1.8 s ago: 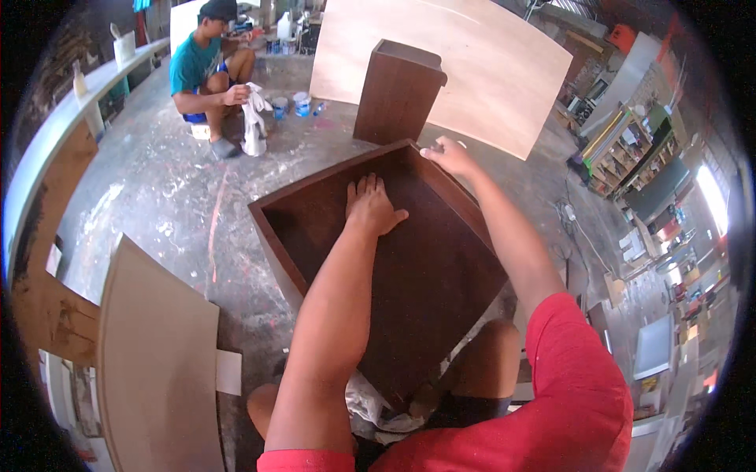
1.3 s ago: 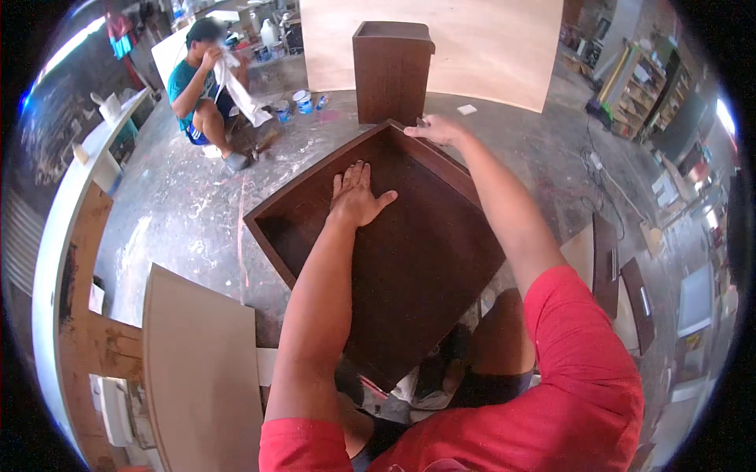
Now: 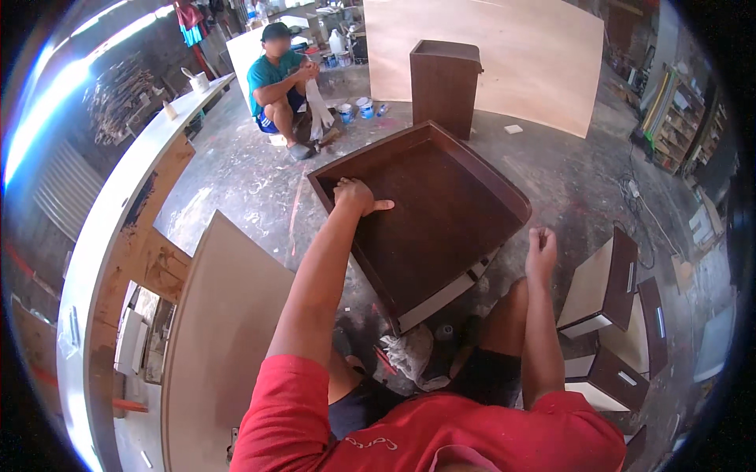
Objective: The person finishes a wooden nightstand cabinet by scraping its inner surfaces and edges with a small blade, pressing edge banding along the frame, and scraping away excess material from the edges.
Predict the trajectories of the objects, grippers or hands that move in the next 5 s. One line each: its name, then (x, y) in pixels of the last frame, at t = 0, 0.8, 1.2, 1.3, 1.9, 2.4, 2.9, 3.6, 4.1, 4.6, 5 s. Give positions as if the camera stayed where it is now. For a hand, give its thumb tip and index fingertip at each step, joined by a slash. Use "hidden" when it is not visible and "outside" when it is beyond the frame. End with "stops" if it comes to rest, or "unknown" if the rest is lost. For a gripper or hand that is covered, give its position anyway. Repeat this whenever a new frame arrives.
dark brown wooden nightstand cabinet: (419, 230) (424, 224) (423, 224) (421, 223) (413, 224) (407, 215) (398, 204) (387, 200) stops
small metal scraper blade: hidden hidden hidden hidden (518, 242) hidden hidden (324, 168) (321, 176) (325, 187) (328, 187)
left hand: (393, 205)/(350, 179) (398, 212)/(359, 189) (363, 222)/(348, 197) (356, 231)/(333, 208) (415, 318)/(371, 277) (384, 263)/(359, 223) (309, 167)/(325, 174) stops
right hand: (534, 229)/(539, 231) (538, 232)/(538, 233) (518, 235)/(524, 230) (505, 237)/(522, 224) (507, 238)/(524, 234) (484, 204)/(499, 190) (445, 169)/(466, 159) (339, 166)/(334, 160) (336, 173)/(331, 168) (339, 183)/(334, 179) (338, 185)/(334, 181)

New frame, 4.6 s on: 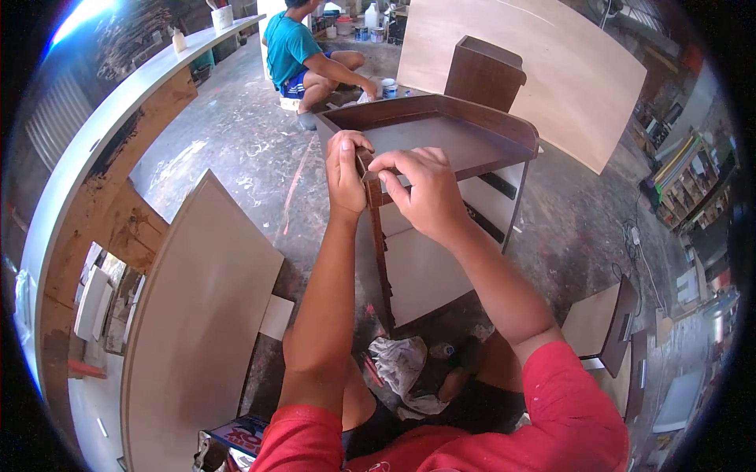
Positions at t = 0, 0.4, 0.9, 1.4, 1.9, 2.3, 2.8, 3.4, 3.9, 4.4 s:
dark brown wooden nightstand cabinet: (430, 206) (432, 207) (429, 203) (435, 206) (427, 206) (420, 185) (430, 188) (432, 192) (435, 185) (420, 184)
small metal scraper blade: (372, 175) (375, 176) (374, 205) (398, 272) (398, 272) (376, 241) (394, 245) (485, 185) (563, 146) (545, 137)
left hand: (346, 139)/(367, 151) (347, 139)/(368, 151) (341, 135)/(363, 144) (336, 126)/(360, 134) (325, 126)/(352, 133) (325, 130)/(349, 137) (358, 133)/(357, 131) (348, 120)/(352, 120) (315, 104)/(331, 112) (295, 104)/(313, 107)
right hand: (389, 174)/(385, 167) (387, 176)/(384, 169) (394, 204)/(390, 201) (420, 225)/(418, 221) (392, 269)/(393, 265) (380, 253)/(381, 253) (389, 257)/(398, 257) (447, 204)/(449, 201) (543, 131)/(545, 119) (504, 133)/(501, 124)

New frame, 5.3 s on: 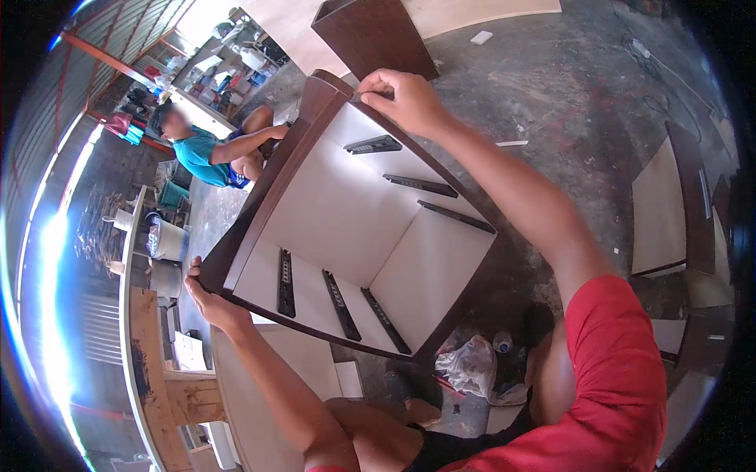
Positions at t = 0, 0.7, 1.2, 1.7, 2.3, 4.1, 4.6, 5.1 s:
dark brown wooden nightstand cabinet: (347, 222) (346, 223) (351, 223) (357, 226) (362, 228) (357, 229) (350, 226) (347, 223)
small metal scraper blade: (359, 97) (376, 119) (442, 155) (501, 191) (532, 224) (526, 176) (467, 150) (394, 101)
right hand: (366, 99)/(366, 91) (381, 112)/(379, 105) (419, 149)/(418, 145) (455, 185)/(453, 179) (495, 220)/(490, 216) (487, 191)/(485, 180) (416, 170)/(410, 142) (380, 108)/(377, 90)

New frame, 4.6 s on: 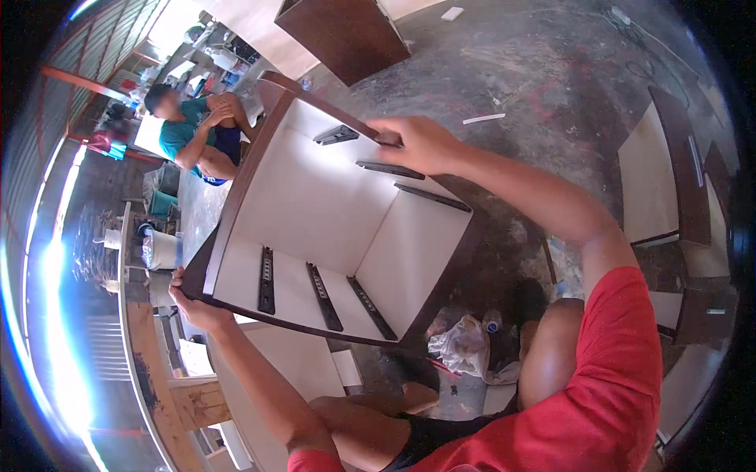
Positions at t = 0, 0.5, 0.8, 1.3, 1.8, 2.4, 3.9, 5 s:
dark brown wooden nightstand cabinet: (325, 218) (321, 216) (322, 218) (317, 245) (322, 240) (329, 213) (335, 244) (325, 249)
small metal scraper blade: (387, 139) (336, 92) (328, 88) (404, 130) (482, 204) (478, 194) (418, 291) (385, 334)
left hand: (171, 290)/(179, 282) (173, 290)/(183, 284) (175, 288)/(182, 278) (176, 278)/(186, 262) (176, 263)/(184, 253) (174, 255)/(180, 243) (173, 244)/(179, 234) (181, 244)/(184, 233)
right hand: (378, 157)/(371, 130) (333, 100)/(330, 82) (335, 86)/(325, 80) (405, 139)/(402, 129) (484, 201)/(486, 195) (479, 197)/(483, 188) (421, 298)/(425, 287) (385, 331)/(383, 323)

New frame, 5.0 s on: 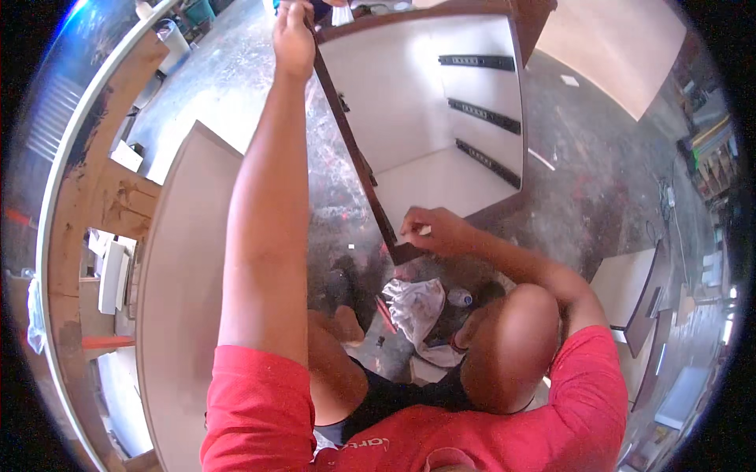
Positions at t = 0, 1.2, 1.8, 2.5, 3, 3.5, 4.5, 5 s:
dark brown wooden nightstand cabinet: (423, 130) (425, 135) (420, 138) (424, 141) (424, 127) (431, 126) (438, 113) (437, 116)
small metal scraper blade: (404, 240) (359, 105) (373, 165) (392, 227) hidden hidden hidden hidden
left hand: (300, 9)/(307, 6) (317, 17)/(329, 11) (311, 6)/(323, 1) (310, 5)/outside (311, 10)/(322, 5) (316, 15)/(327, 16) (293, 19)/(308, 21) (292, 17)/(307, 21)
right hand: (408, 236)/(408, 229) (356, 108)/(359, 98) (378, 169)/(377, 161) (396, 227)/(395, 221) (406, 269)/(405, 255) (464, 290)/(462, 264) (460, 248)/(482, 232) (544, 142)/(583, 135)

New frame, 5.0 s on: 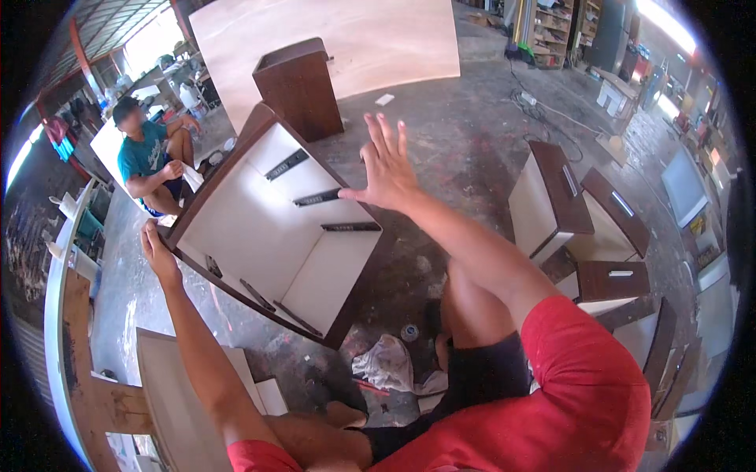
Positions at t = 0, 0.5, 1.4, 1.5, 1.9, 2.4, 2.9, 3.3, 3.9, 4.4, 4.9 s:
dark brown wooden nightstand cabinet: (278, 227) (270, 228) (274, 234) (272, 238) (270, 236) (270, 239) (271, 243) (270, 248) (266, 251) stops
small metal scraper blade: hidden hidden hidden hidden hidden hidden hidden (300, 244) (200, 242) (197, 248) (200, 252)
left hand: (148, 223)/(159, 219) (149, 224)/(158, 217) (161, 215)/(171, 214) (160, 218)/(170, 217) (156, 218)/(163, 216) (158, 217)/(166, 215) (160, 215)/(169, 217) (162, 216)/(174, 225) (161, 210)/(176, 217) stops
right hand: (345, 186)/(369, 153) (344, 222)/(361, 191) (424, 190)/(431, 201) (422, 202)/(430, 207) (419, 202)/(425, 202) (404, 212)/(412, 209) (388, 202)/(389, 199) (309, 249)/(307, 242) (207, 248)/(205, 240) stops

